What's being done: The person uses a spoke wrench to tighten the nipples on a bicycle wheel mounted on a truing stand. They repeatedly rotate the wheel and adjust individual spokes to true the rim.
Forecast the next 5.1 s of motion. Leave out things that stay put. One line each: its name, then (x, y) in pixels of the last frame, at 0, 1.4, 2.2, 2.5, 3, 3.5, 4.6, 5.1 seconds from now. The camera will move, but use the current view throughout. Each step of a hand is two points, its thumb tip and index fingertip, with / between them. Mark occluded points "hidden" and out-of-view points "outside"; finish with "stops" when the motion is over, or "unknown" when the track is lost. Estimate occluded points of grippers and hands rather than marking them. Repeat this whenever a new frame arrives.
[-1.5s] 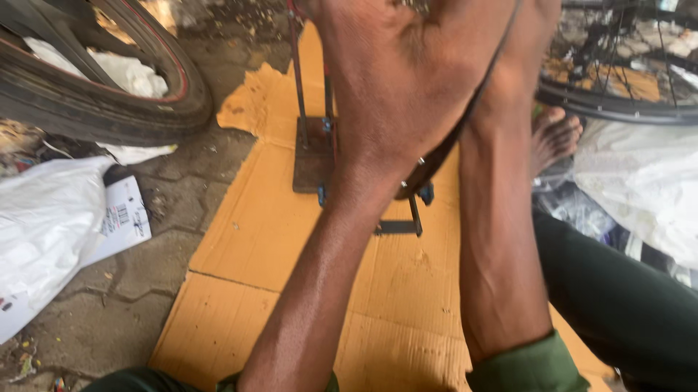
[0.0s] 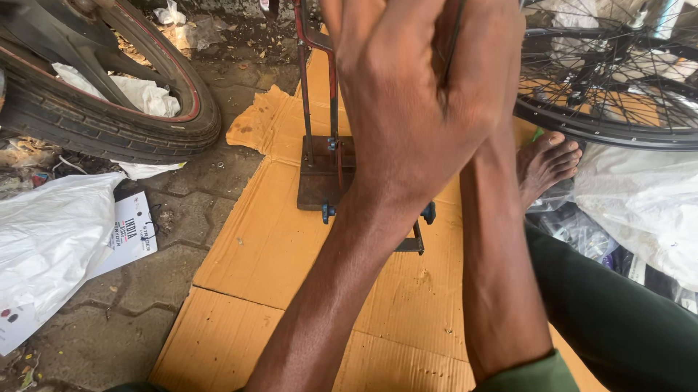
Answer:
black spoked bicycle wheel: (449, 49) (442, 39) (441, 55) (451, 36) (429, 63) (464, 134) (380, 132) (371, 132)
left hand: (478, 15)/(466, 25) (406, 115)/(403, 55) (482, 41)/(466, 37) (490, 20)/(475, 20) (482, 17)/(465, 68) (478, 33)/(458, 90) (382, 241)/(359, 203) (401, 222)/(363, 215)
right hand: (454, 15)/outside outside (491, 6)/(496, 27) outside/(503, 15) (475, 36)/(484, 60) (479, 44)/(488, 74) (462, 180)/(457, 183) (455, 178)/(448, 182)

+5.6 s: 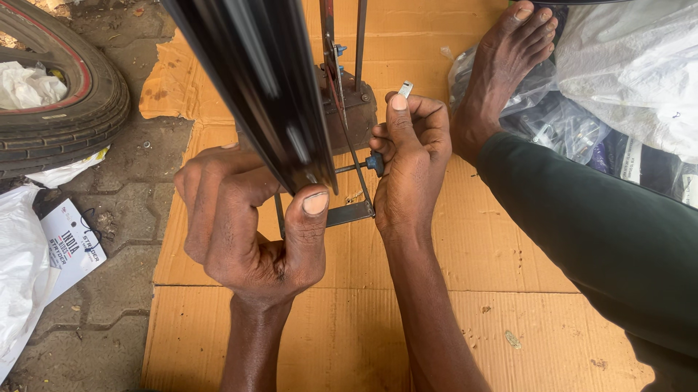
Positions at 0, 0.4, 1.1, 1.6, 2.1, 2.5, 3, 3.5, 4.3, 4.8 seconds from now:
black spoked bicycle wheel: (267, 76) (276, 78) (280, 78) (273, 79) (261, 86) (259, 81) (246, 86) (243, 83) (214, 78) (249, 43)
round silver spoke wrench: (405, 91) (405, 91) (404, 92) (403, 92) (401, 93) (401, 93) (399, 94) (399, 94) (389, 95) (367, 105)
left hand: (325, 184)/(292, 188) (328, 186)/(296, 190) (328, 189)/(299, 189) (328, 189)/(301, 191) (327, 189)/(315, 181) (320, 190)/(286, 170) (321, 198)/(303, 191) (314, 193)/(308, 173) (313, 202)/(312, 200) (318, 197)/(320, 190)
right hand: (400, 99)/(399, 108) (399, 99)/(397, 109) (398, 99)/(395, 109) (398, 100)/(396, 109) (396, 102)/(394, 111) (396, 101)/(394, 111) (394, 102)/(392, 112) (394, 100)/(392, 110) (383, 105)/(390, 105) (354, 130)/(374, 80)

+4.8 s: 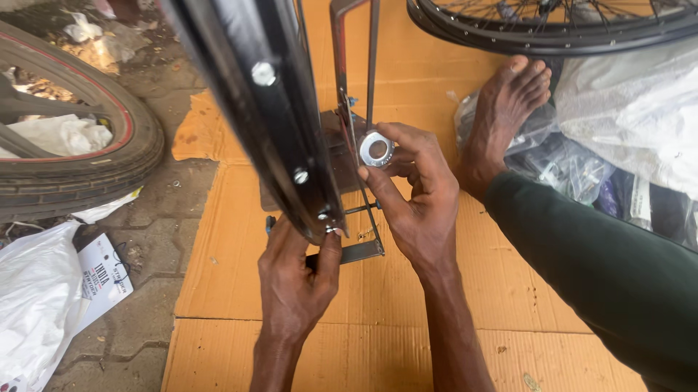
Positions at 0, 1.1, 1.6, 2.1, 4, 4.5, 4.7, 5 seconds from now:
black spoked bicycle wheel: (273, 98) (379, 131) (322, 50) (323, 42) hidden hidden hidden (336, 60)
left hand: (331, 233)/(334, 226) outside outside outside unknown
right hand: (364, 172)/(382, 128) outside outside outside unknown

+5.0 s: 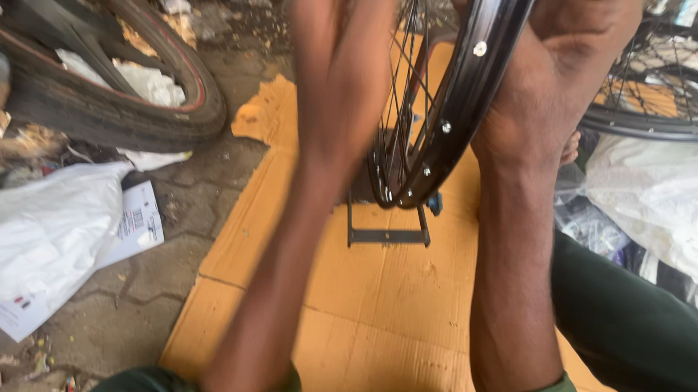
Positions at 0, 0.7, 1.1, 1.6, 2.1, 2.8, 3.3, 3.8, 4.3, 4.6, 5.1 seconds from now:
black spoked bicycle wheel: (442, 82) (460, 30) (471, 36) (472, 28) (453, 21) (454, 7) (456, 33) (457, 25) (440, 53) (440, 78) (396, 122)
round silver spoke wrench: hidden hidden hidden hidden hidden hidden hidden hidden hidden (498, 58) (500, 182)
right hand: outside/(530, 18) (489, 2)/outside (472, 6)/(466, 10) (461, 36)/(473, 15) (485, 17)/outside (463, 96)/(467, 54) (472, 2)/(470, 3) outside (464, 34)/(484, 17) (486, 74)/(494, 80) (495, 180)/(483, 189)

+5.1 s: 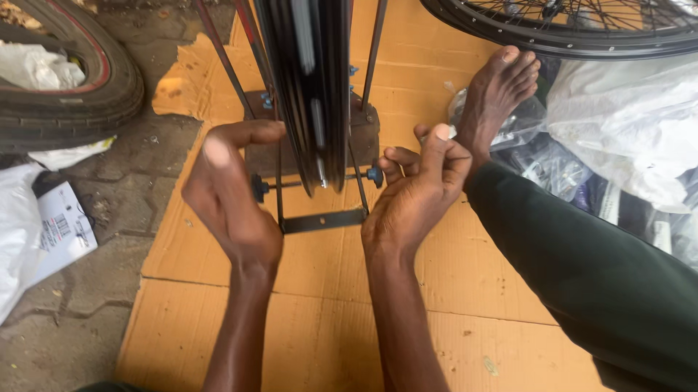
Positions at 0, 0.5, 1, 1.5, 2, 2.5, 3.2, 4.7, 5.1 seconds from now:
black spoked bicycle wheel: (311, 76) (291, 76) (286, 78) (333, 80) (340, 82) (362, 67) (330, 80) (284, 78) (278, 81)
round silver spoke wrench: (450, 132) (437, 128) (433, 130) (439, 127) (437, 116) (432, 116) (436, 117) (408, 133) (404, 136)
left hand: (216, 150)/(272, 147) (316, 183)/(292, 180) (329, 183)/(304, 189) (263, 118)/(250, 59) (220, 141)/(256, 103) (263, 158)/(276, 198) (340, 170)/(314, 168) (312, 156)/(286, 177) (307, 162)/(277, 185)
right hand: (444, 130)/(434, 141) (435, 128)/(422, 141) (428, 130)/(418, 143) (433, 125)/(426, 140) (431, 113)/(427, 132) (425, 113)/(420, 132) (434, 122)/(417, 131) (411, 136)/(397, 150) (407, 138)/(393, 152)

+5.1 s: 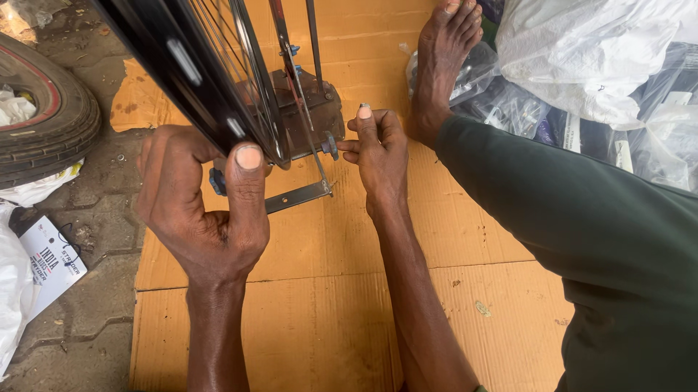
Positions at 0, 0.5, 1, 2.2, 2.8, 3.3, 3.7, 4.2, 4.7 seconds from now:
black spoked bicycle wheel: (207, 71) (202, 70) (197, 70) (192, 69) (178, 67) (174, 61) (170, 54) (161, 57) (161, 65)
round silver spoke wrench: (363, 107) (361, 112) (359, 114) (358, 119) (359, 120) (358, 122) (358, 123) (356, 121) (340, 111)
left hand: (254, 145)/(235, 174) (260, 152)/(243, 177) (264, 156)/(247, 179) (266, 166)/(253, 171) (272, 177)/(265, 175) (251, 166)/(227, 166) (243, 161)/(246, 161) (247, 172)/(246, 170) (253, 180)/(247, 166)
right hand: (366, 108)/(357, 125) (362, 113)/(353, 130) (359, 116)/(352, 134) (356, 120)/(349, 136) (358, 121)/(351, 138) (355, 122)/(349, 141) (355, 123)/(349, 140) (350, 124)/(350, 134) (326, 130)/(344, 93)

